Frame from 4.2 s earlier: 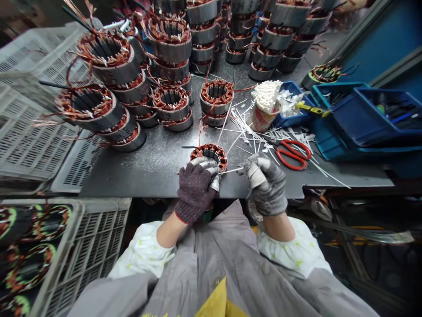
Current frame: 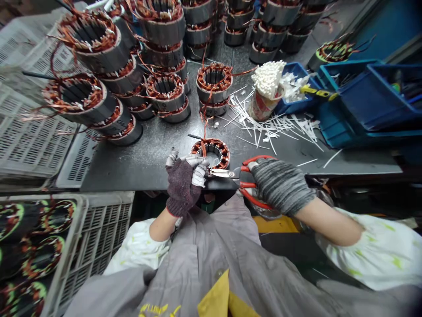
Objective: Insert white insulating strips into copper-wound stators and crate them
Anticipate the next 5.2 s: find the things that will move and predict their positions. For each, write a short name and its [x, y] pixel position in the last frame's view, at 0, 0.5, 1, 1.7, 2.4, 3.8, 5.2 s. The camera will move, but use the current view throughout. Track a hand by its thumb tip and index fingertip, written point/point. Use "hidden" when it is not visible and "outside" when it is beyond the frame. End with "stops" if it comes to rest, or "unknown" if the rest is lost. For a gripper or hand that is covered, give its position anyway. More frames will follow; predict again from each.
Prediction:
copper-wound stator: [210, 157] [210, 157] [181, 151] [157, 67] stops
copper-wound stator: [214, 82] [214, 82] [214, 82] [216, 78] [206, 143] [202, 159] [205, 154]
red-handled scissors: [245, 179] [281, 148] [291, 139] stops
left hand: [199, 168]/[205, 164] [224, 176]/[223, 156] [190, 158]/[188, 152] [214, 82]/[210, 63] [219, 154]/[206, 151] [205, 204]/[214, 196] [207, 172]/[212, 161]
right hand: [240, 189]/[247, 169] [273, 150]/[282, 148] [239, 166]/[238, 156] [239, 166]/[237, 157] [244, 163]/[241, 156] [207, 175]/[208, 169] [249, 201]/[246, 203]

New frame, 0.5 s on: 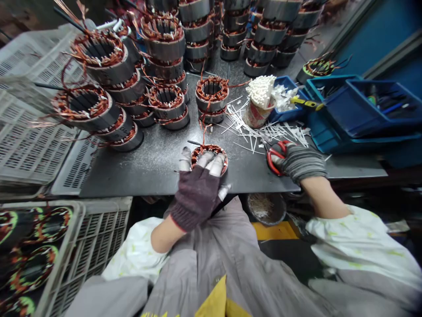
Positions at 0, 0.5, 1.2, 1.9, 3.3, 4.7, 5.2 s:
copper-wound stator: [209, 162] [182, 156] [160, 80] stops
copper-wound stator: [212, 92] [212, 92] [214, 90] [205, 149] [201, 164] [205, 160] [205, 159]
red-handled scissors: [276, 153] [285, 145] stops
white insulating strip: hidden hidden hidden hidden hidden [231, 172] [214, 175]
left hand: [223, 180]/[221, 161] [191, 163]/[188, 158] [212, 93]/[208, 77] [218, 160]/[205, 157] [205, 208]/[214, 200] [206, 177]/[211, 166] [207, 167]/[202, 154]
right hand: [269, 156]/[277, 153] [236, 171]/[236, 161] [237, 171]/[235, 162] [242, 168]/[239, 162] [206, 179]/[207, 174] [247, 204]/[244, 206] [221, 178]/[217, 178]

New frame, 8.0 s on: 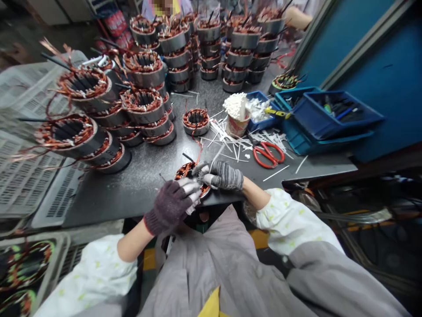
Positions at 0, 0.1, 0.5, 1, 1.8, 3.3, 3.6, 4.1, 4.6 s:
copper-wound stator: [193, 180] [190, 177] [187, 176] [188, 173] [188, 174] [188, 172] [189, 172] [189, 174] [195, 177]
white insulating strip: [216, 157] [212, 156] [209, 147] [209, 144] [209, 147] [209, 152] [209, 152] [208, 153] hidden
white insulating strip: hidden hidden hidden [235, 140] [211, 189] [203, 185] [203, 186] [201, 188] [219, 161]
left hand: [193, 201]/[202, 195] [189, 195]/[197, 188] [191, 193]/[195, 184] [193, 189]/[196, 178] [193, 190]/[197, 180] [199, 190]/[202, 181] [200, 185]/[200, 179] [195, 191]/[196, 183] [187, 194]/[194, 187]
right hand: [204, 180]/[200, 182] [210, 168]/[204, 162] [236, 115]/[235, 112] [249, 134]/[250, 137] [230, 220]/[222, 220] [200, 188]/[199, 186] unknown

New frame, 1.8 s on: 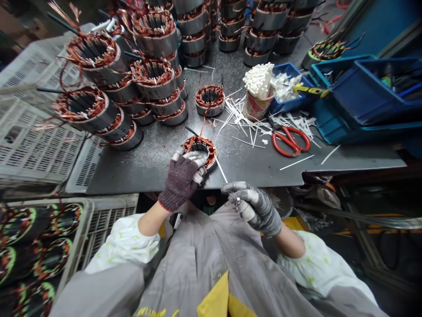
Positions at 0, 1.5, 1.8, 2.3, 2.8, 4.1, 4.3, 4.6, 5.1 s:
white insulating strip: [222, 171] [213, 167] [212, 167] [211, 169] [233, 142] [223, 122] [221, 124] stops
white insulating strip: hidden hidden hidden hidden hidden [261, 119] [240, 139] [218, 177] [215, 180]
left hand: [202, 171]/[207, 161] [208, 171]/[212, 162] [210, 167]/[210, 161] [204, 171]/[205, 164] [195, 174]/[204, 168] [207, 168]/[208, 160] [203, 170]/[208, 161] stops
right hand: [238, 203]/[231, 202] [210, 169]/[209, 168] unknown

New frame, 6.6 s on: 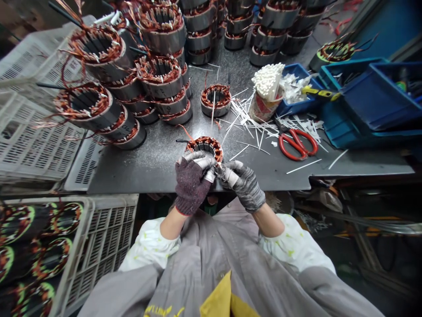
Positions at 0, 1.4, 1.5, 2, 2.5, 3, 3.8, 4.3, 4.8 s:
copper-wound stator: [204, 154] [201, 154] [201, 155] [211, 160] [208, 153] [205, 153] [204, 153] stops
red-handled scissors: [293, 141] [293, 141] [293, 141] [293, 141] [291, 139] [309, 147] [243, 168] [244, 161] [245, 168]
white insulating strip: [218, 168] [234, 176] [216, 172] [212, 165] [209, 158] [205, 152] hidden hidden [209, 140]
left hand: [211, 168]/[212, 163] [212, 170]/[212, 165] [211, 172]/[212, 164] [213, 180]/[215, 173] [206, 168]/[207, 164] [206, 167]/[206, 165] [202, 167]/[203, 166] [202, 169]/[203, 166] [188, 169]/[192, 154]
right hand: [221, 170]/[223, 171] [238, 158]/[236, 162] [220, 168]/[221, 174] [218, 169]/[215, 174] [293, 138]/[301, 134] [290, 153]/[294, 147] [236, 177]/[241, 162] [236, 164]/[244, 155] [239, 173]/[248, 163]

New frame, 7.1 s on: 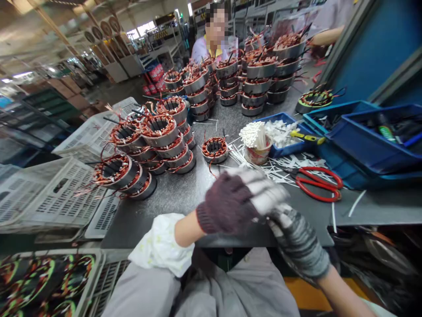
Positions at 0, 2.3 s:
copper-wound stator: [215, 150] [210, 190]
right hand: [270, 216]/[264, 210] [213, 218]/[219, 213]

